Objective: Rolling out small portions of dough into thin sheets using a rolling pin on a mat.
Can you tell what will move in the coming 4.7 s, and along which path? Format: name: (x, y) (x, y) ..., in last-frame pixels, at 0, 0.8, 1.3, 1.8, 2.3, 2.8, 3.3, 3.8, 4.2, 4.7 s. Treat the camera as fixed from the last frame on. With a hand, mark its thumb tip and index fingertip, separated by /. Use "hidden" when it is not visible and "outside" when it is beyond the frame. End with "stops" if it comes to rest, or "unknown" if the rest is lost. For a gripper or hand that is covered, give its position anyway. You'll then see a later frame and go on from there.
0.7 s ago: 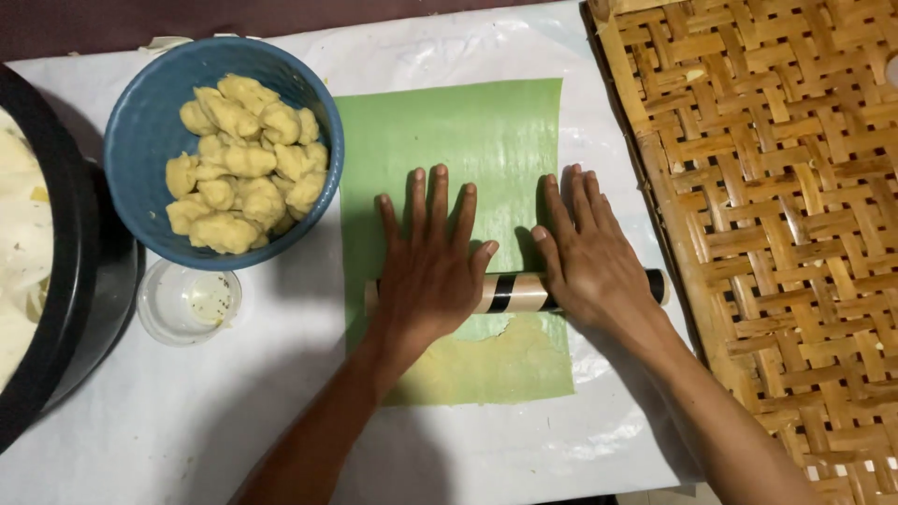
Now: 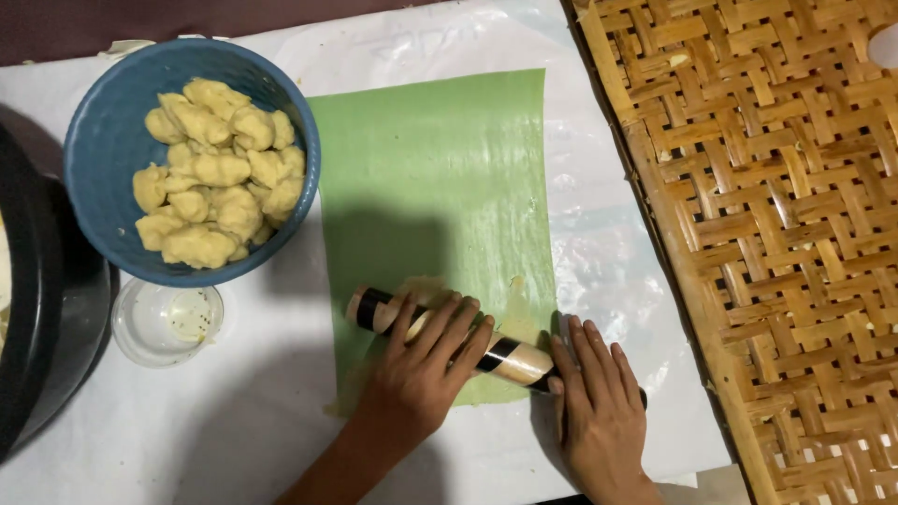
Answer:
rolling pin with black stripes: (494, 353) (499, 326) (500, 292) (523, 425) (443, 377) (457, 359) (459, 362) (444, 349) (470, 383) (480, 359)
green rectangular mat: (435, 238) (435, 238) (435, 238) (453, 236) (498, 223) stops
left hand: (476, 353)/(487, 317) (518, 305)/(507, 247) (532, 258)/(514, 204) (533, 431)/(512, 392) (457, 388)/(435, 352) (462, 351)/(441, 293) (472, 345)/(439, 287) (466, 341)/(417, 276) (469, 389)/(466, 358) (493, 343)/(456, 287)
right hand: (555, 377)/(558, 334) (554, 328)/(569, 260) (592, 243)/(583, 225) (555, 173)/(565, 174) (561, 249)/(573, 195) (499, 332)/(494, 271) (495, 333)/(496, 262) (496, 245)/(502, 191) (547, 373)/(543, 333) (531, 334)/(539, 271)

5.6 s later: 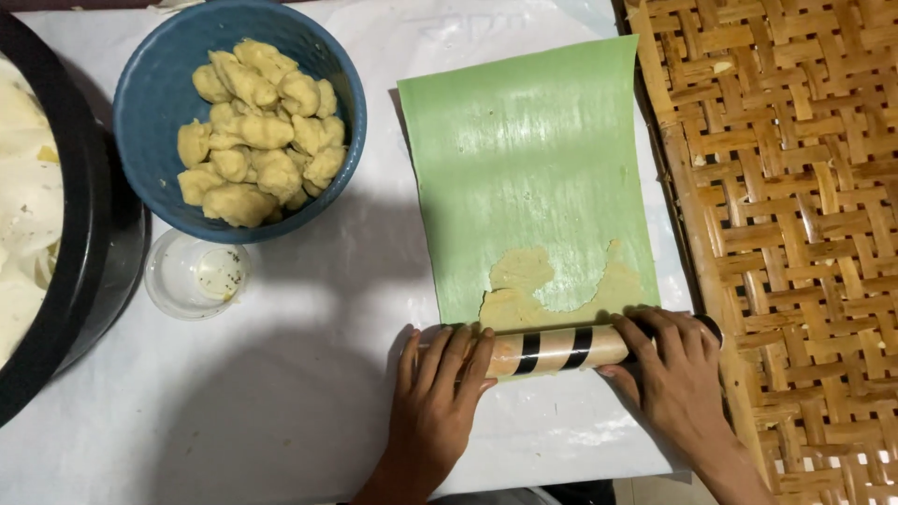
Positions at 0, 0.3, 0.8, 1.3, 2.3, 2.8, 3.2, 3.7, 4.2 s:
rolling pin with black stripes: (564, 348) (547, 345) (567, 343) (572, 343) (556, 295) (557, 253) (543, 296) (554, 262) (556, 211)
left hand: (496, 376)/(489, 334) (475, 371)/(470, 326) (493, 367)/(478, 319) (506, 361)/(479, 306) (507, 317)/(472, 260) (501, 209)/(465, 143) (487, 321)/(466, 263) (496, 251)/(468, 198) (505, 139)/(465, 71)
right hand: (600, 370)/(615, 315) (584, 366)/(597, 311) (556, 367)/(567, 305) (548, 355)/(563, 292) (520, 285)/(522, 226) (524, 173)/(540, 109) (520, 267)/(531, 215) (509, 250)/(519, 191) (515, 130)/(534, 78)

